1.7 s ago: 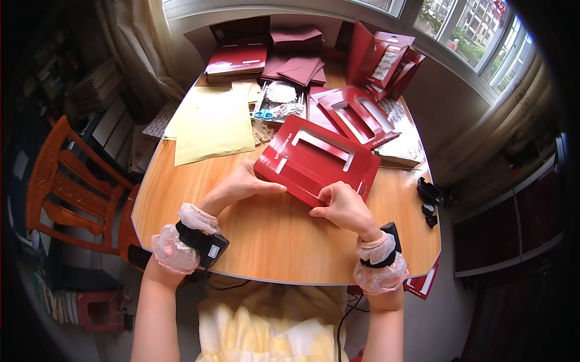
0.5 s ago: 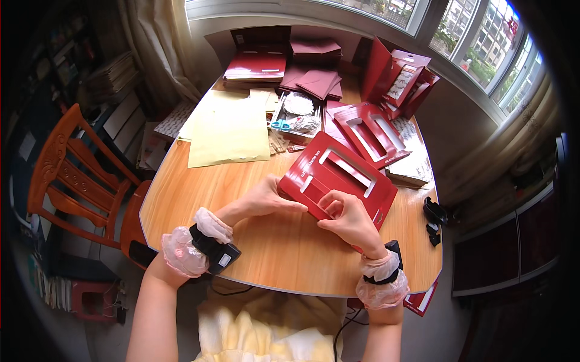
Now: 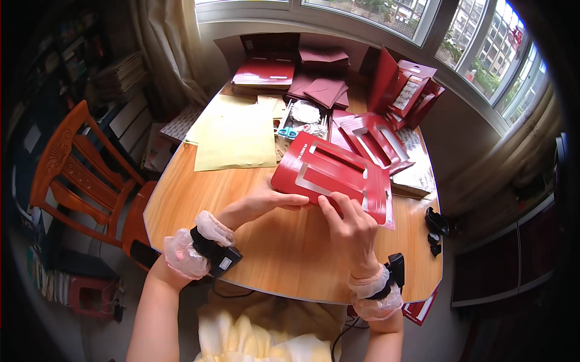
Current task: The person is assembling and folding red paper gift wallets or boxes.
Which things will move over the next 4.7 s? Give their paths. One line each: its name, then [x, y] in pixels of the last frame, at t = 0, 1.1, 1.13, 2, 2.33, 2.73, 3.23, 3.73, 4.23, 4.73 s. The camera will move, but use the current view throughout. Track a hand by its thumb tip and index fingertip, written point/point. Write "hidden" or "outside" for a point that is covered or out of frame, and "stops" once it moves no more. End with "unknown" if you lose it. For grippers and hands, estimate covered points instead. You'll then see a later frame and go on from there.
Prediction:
red cardboard money wallet box: [332, 177] [344, 179] [344, 179] [339, 182] [352, 179] [342, 184] [342, 179] [339, 175] [334, 181] [325, 178]
left hand: [306, 197]/[309, 185] [300, 183]/[310, 188] [301, 184]/[310, 188] [303, 178]/[309, 189] [294, 167]/[297, 174] [307, 195]/[318, 184] [303, 191]/[319, 178] [300, 184]/[313, 174] [306, 197]/[326, 188] [305, 193]/[321, 184]
right hand: [332, 212]/[325, 196] [346, 204]/[342, 190] [347, 204]/[344, 190] [332, 205]/[326, 189] [340, 201]/[337, 185] [331, 203]/[327, 188] [333, 198]/[328, 183] [343, 203]/[347, 189] [337, 207]/[333, 194] [352, 208]/[351, 197]

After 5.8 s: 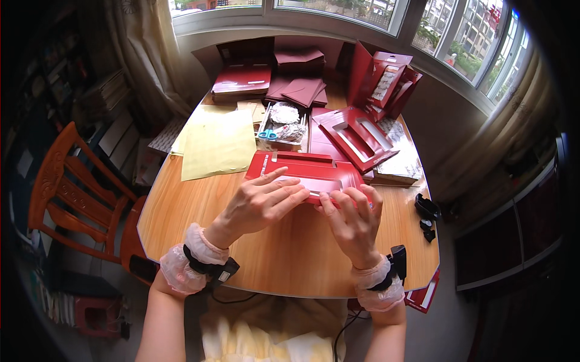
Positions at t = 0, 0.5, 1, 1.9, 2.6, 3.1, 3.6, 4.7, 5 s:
red cardboard money wallet box: [306, 177] [312, 180] [318, 177] [309, 179] [311, 173] [317, 160] [303, 163] [291, 214] [307, 217]
left hand: [292, 196]/[303, 189] [285, 196]/[293, 190] [275, 191]/[280, 182] [288, 202]/[294, 197] [273, 188]/[283, 181] [249, 155]/[256, 150] [261, 156]/[255, 143] [258, 162]/[262, 151] [270, 175]/[259, 160]
right hand: [326, 205]/[329, 194] [327, 207]/[329, 199] [337, 204]/[341, 196] [312, 208]/[308, 195] [352, 196]/[350, 186] [358, 194]/[361, 183] [324, 207]/[321, 199] [344, 187]/[350, 163] [345, 190]/[354, 170]

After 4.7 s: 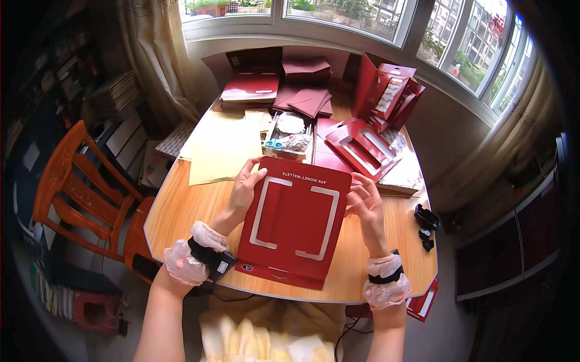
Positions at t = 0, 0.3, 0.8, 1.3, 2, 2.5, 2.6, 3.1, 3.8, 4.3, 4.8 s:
red cardboard money wallet box: [295, 220] [310, 224] [316, 224] [317, 225] [318, 233] [315, 234] [315, 235] [311, 234] [309, 235] [312, 232] [317, 237]
left hand: [265, 169]/[269, 158] [276, 182]/[266, 167] [286, 189]/[279, 174] [286, 189]/[284, 172] [284, 187]/[288, 180] [282, 189]/[280, 185] [282, 190]/[281, 186] [278, 184]/[276, 184] [277, 185]/[275, 183] [278, 181]/[275, 180] [279, 184]/[277, 185]
right hand: [347, 196]/[353, 173] [347, 198]/[357, 180] [353, 196]/[361, 182] [355, 196]/[363, 184] [354, 201]/[359, 189] [352, 201]/[360, 190] [351, 204]/[357, 192] [347, 204]/[356, 194] [345, 203]/[356, 194] [347, 200]/[357, 193] [351, 199]/[361, 190]

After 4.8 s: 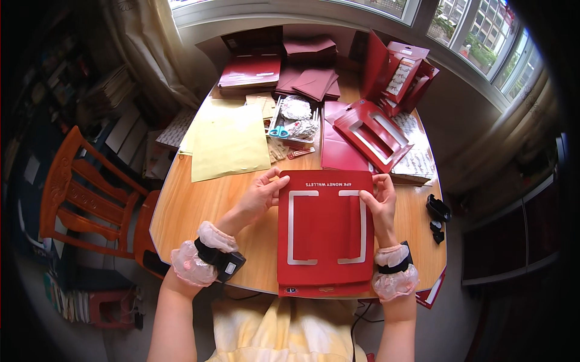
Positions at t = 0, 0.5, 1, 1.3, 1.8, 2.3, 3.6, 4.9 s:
red cardboard money wallet box: [326, 231] [323, 235] [321, 224] [322, 224] [322, 225] [322, 226] [320, 233] [314, 227]
left hand: [285, 176]/[283, 178] [284, 178]/[285, 182] [290, 182]/[289, 173] [288, 177]/[286, 174] [290, 177]/[290, 175] [292, 180]/[293, 174] [299, 196]/[296, 170] [286, 184]/[289, 167]
right hand: [361, 191]/[371, 181] [359, 196]/[366, 183] [359, 192]/[367, 179] [359, 192]/[367, 176] [321, 190]/[321, 170] [302, 187]/[300, 163] [303, 190]/[304, 170] [322, 194]/[320, 166]

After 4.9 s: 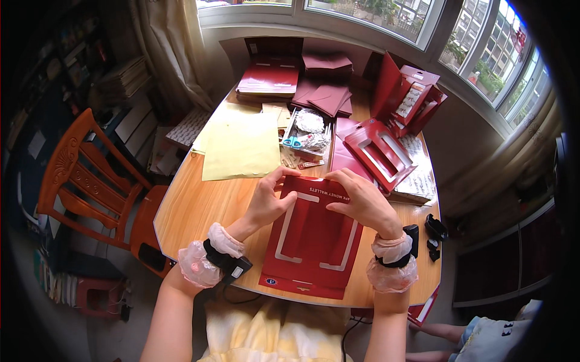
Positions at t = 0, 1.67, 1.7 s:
right hand: [326, 204]/[326, 177] [335, 203]/[332, 189] [335, 203]/[332, 189]

